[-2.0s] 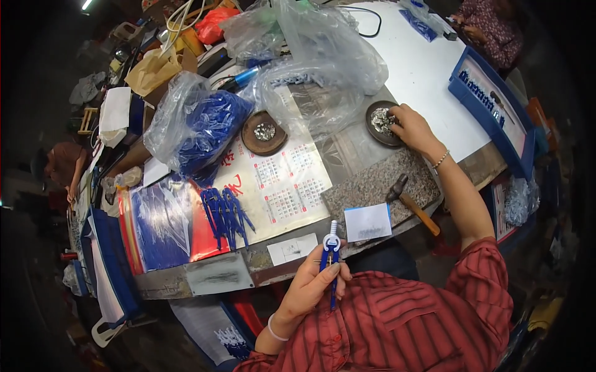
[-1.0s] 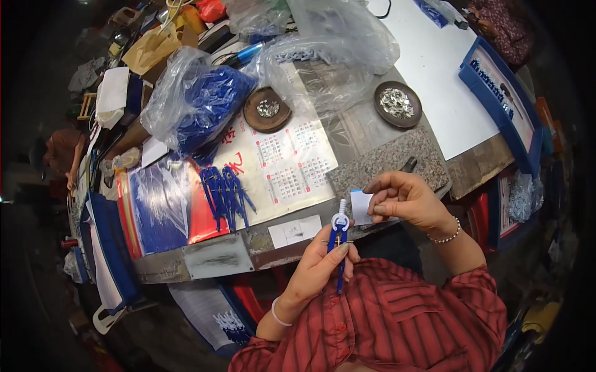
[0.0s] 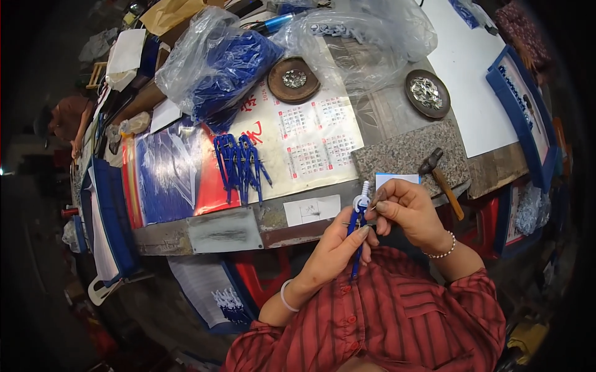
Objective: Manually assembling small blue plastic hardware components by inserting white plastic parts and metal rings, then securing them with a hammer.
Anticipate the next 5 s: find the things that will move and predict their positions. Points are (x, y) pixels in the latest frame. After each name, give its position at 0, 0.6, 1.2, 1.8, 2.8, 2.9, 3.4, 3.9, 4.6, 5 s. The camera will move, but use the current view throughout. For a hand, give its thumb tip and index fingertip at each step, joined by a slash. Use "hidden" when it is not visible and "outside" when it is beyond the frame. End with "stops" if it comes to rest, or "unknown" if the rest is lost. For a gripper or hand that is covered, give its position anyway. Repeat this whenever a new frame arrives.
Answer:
blue drawing compass with white head: (359, 219) (356, 220) (363, 222) (370, 226) (369, 224) (367, 222) (366, 216) (365, 217) (369, 220) (370, 225)
small metal fastener: (373, 206) (360, 211) hidden hidden hidden hidden hidden hidden hidden hidden
small metal fastener: hidden hidden hidden hidden hidden hidden hidden (436, 88) (402, 192) (396, 199)
left hand: (366, 228)/(370, 214) (366, 229)/(369, 213) (365, 233)/(368, 211) (375, 237)/(381, 215) (375, 236)/(381, 212) (373, 234)/(379, 210) (372, 227)/(378, 205) (372, 228)/(378, 204) (376, 231)/(380, 208) (377, 235)/(382, 213)
right hand: (379, 203)/(376, 203) (367, 212)/(368, 205) (393, 208)/(400, 181) (402, 218)/(401, 196) (434, 95)/(435, 86) (433, 91)/(435, 84) (438, 82)/(437, 79) (438, 91)/(435, 84) (408, 184)/(402, 183) (402, 197)/(400, 197)

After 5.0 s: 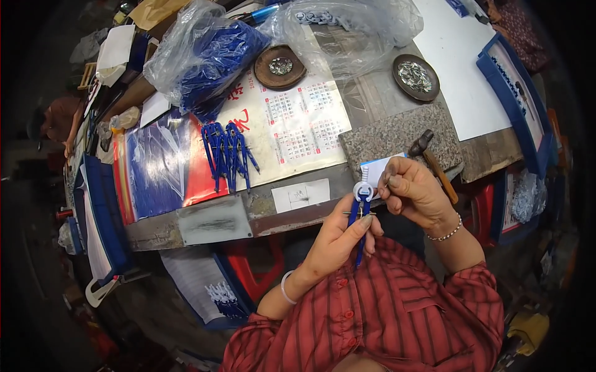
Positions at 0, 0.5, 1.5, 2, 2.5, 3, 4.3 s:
blue drawing compass with white head: (360, 207) (363, 209) (388, 215) (380, 208) (380, 204) stops
hammer with wooden handle: (433, 164) (433, 164) (433, 164) (433, 163) (413, 207) (414, 208) (426, 172)
small metal fastener: (386, 179) (372, 200) hidden hidden hidden hidden hidden
left hand: (368, 217)/(373, 195) (370, 218)/(374, 200) (394, 225)/(401, 211) (387, 210)/(393, 208) (386, 208)/(392, 206) (387, 209)/(393, 212) (384, 206)/(391, 204)
right hand: (392, 177)/(390, 178) (380, 201)/(382, 199) (401, 208)/(398, 192) (444, 183)/(442, 158) (420, 226)/(417, 195) (420, 231)/(415, 196) (432, 190)/(429, 162)

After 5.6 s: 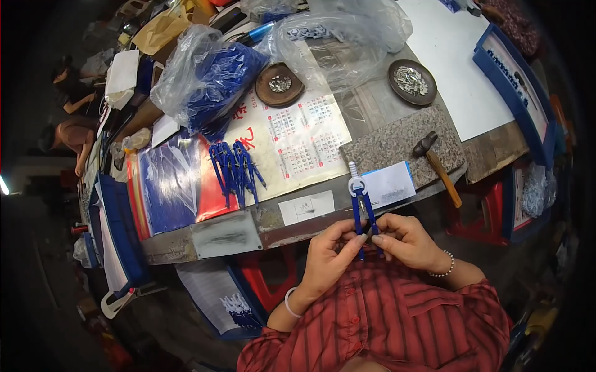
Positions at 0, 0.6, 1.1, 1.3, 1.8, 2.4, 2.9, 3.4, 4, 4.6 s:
blue drawing compass with white head: (361, 206) (274, 270) (239, 321) (238, 317) hidden hidden hidden hidden hidden hidden
blue drawing compass body: hidden hidden hidden hidden hidden hidden hidden hidden (226, 165) (296, 215)
left hand: (358, 240)/(359, 222) (276, 284)/(267, 276) (235, 320)/(235, 321) (235, 317)/(235, 317) (225, 314)/(222, 307) (292, 247)/(293, 236) (229, 193)/(220, 182) (245, 179)/(236, 163) (242, 176)/(231, 165) (286, 220)/(271, 194)
right hand: (376, 240)/(373, 237) (323, 276)/(318, 266) (310, 288)/(304, 281) (310, 288)/(303, 280) (315, 286)/(308, 275) (336, 229)/(308, 231) (337, 250)/(331, 250) (335, 260)/(329, 257) (327, 265)/(324, 257) (313, 238)/(308, 229)

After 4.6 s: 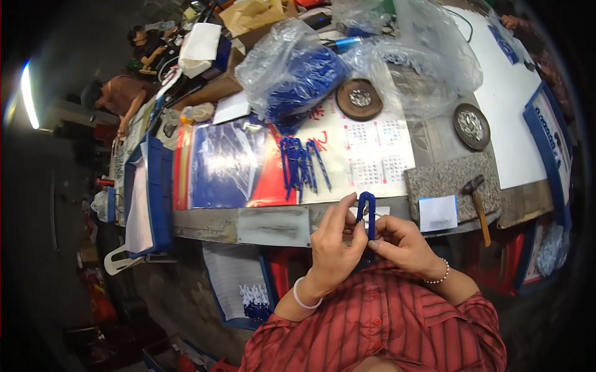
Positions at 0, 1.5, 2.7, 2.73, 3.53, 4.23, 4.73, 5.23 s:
blue drawing compass body: (366, 220) (379, 228) (359, 219) (359, 220) (355, 226) (383, 247) (392, 257) (401, 257)
white plastic compass head: hidden hidden hidden hidden (412, 74) (420, 227) (419, 230) (425, 226)
left hand: (356, 223)/(352, 196) (381, 234)/(385, 216) (362, 217)/(371, 208) (362, 218)/(370, 208) (360, 228)/(368, 213) (388, 249)/(398, 233) (399, 258)/(407, 240) (409, 258)/(416, 240)
right hand: (374, 245)/(371, 236) (392, 238)/(389, 242) (413, 84)/(411, 80) (410, 81)/(407, 76) (413, 86)/(414, 80) (425, 224)/(421, 219) (427, 212)/(420, 213) (433, 209)/(432, 215)

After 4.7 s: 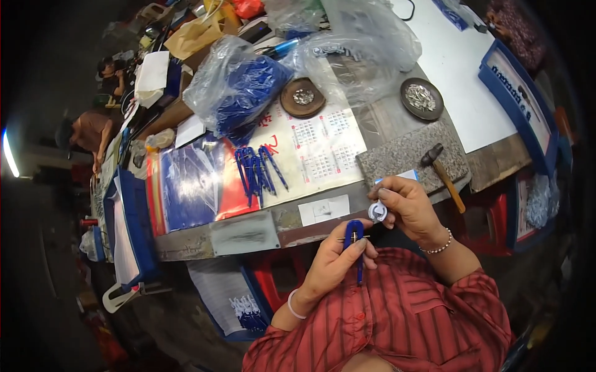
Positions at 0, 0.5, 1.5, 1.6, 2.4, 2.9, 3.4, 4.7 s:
blue drawing compass body: (355, 243) (366, 241) (368, 239) (368, 239) (367, 233) (365, 232) (371, 227) (378, 219)
white plastic compass head: (377, 211) (383, 205) (370, 215) (371, 215) (369, 209) (369, 208) (375, 203) (382, 195)
left hand: (362, 242)/(368, 223) (373, 241)/(379, 222) (376, 240)/(379, 217) (376, 240)/(379, 217) (373, 233)/(376, 212) (372, 231)/(376, 212) (379, 229)/(384, 209) (385, 220)/(390, 203)
right hand: (382, 192)/(374, 194) (387, 187)/(389, 194) (365, 202)/(372, 207) (367, 202)/(370, 207) (365, 191)/(365, 201) (367, 189)/(367, 199) (387, 187)/(377, 184) (384, 183)/(377, 193)

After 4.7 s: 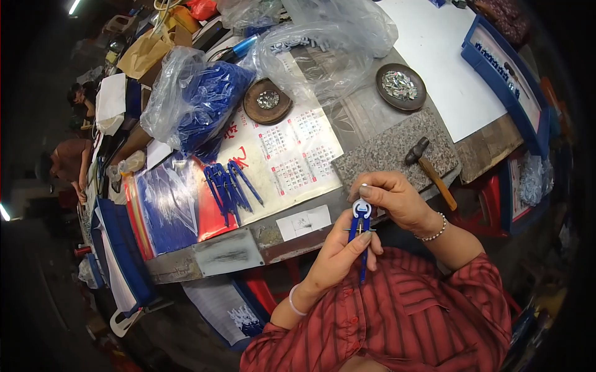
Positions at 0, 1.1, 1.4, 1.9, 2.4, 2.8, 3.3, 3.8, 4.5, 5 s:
blue drawing compass body: (359, 232) (347, 231) (349, 228) (352, 231) (354, 228) (350, 232) (352, 232) (356, 233) (368, 240) (357, 227)
white plastic compass head: (362, 206) (347, 205) (349, 202) (352, 205) (353, 199) (353, 208) (355, 208) (360, 210) (373, 213) (357, 198)
small metal fastener: hidden hidden hidden (407, 77) (377, 211) (357, 221) (358, 222) hidden hidden hidden
left hand: (368, 234)/(372, 211) (356, 235)/(358, 210) (357, 231)/(360, 207) (361, 233)/(363, 209) (362, 227)/(364, 207) (360, 232)/(351, 208) (359, 233)/(348, 205) (361, 234)/(351, 206) (373, 241)/(376, 216) (362, 222)/(366, 207)
right hand: (362, 192)/(356, 202) (400, 85)/(401, 79) (406, 77)/(405, 74) (411, 80)/(408, 80) (388, 210)/(389, 207) (364, 226)/(370, 223) (366, 225)/(373, 222) (368, 229)/(369, 214) (386, 217)/(377, 194) unknown

